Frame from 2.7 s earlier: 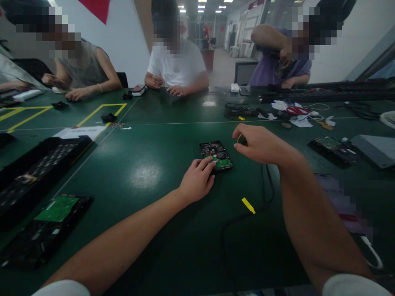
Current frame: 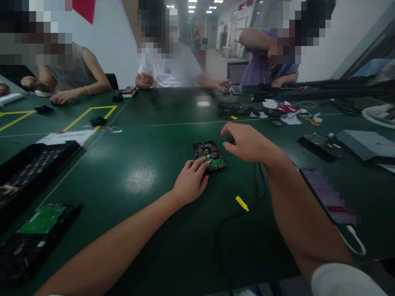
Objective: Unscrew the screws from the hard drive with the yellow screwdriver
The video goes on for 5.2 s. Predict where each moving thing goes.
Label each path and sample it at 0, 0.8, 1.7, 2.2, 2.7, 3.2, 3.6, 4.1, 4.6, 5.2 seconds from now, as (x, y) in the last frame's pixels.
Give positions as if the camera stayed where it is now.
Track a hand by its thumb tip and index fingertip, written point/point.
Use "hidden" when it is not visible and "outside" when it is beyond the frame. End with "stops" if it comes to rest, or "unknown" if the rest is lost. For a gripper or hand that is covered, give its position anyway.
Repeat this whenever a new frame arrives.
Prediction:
right hand: (228, 142)/(223, 136) (228, 142)/(223, 136) (228, 145)/(221, 136) (228, 142)/(223, 132) (226, 143)/(222, 134) (224, 145)/(224, 133) (226, 136)/(220, 131) (226, 133)/(225, 129) stops

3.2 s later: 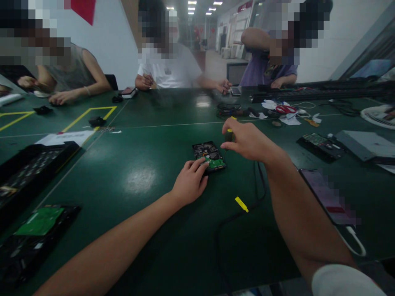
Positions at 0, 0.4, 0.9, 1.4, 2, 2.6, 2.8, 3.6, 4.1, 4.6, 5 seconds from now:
right hand: (224, 145)/(223, 133) (225, 136)/(219, 131) (226, 133)/(224, 129) (226, 132)/(225, 128) (227, 133)/(225, 126) (226, 133)/(223, 128) (228, 133)/(222, 128) stops

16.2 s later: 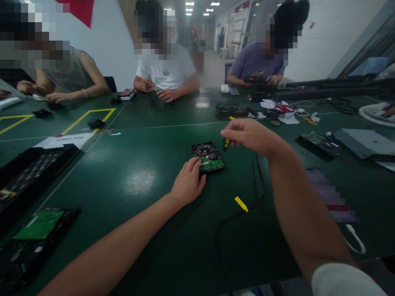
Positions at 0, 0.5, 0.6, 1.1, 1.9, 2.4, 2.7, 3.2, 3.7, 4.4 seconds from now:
right hand: (221, 134)/(226, 138) (220, 129)/(217, 137) (219, 130)/(217, 137) (221, 126)/(224, 134) (215, 130)/(214, 140) (219, 134)/(224, 138) (220, 133)/(221, 138) (213, 132)/(213, 139) (221, 134)/(227, 140) (221, 129)/(220, 133)

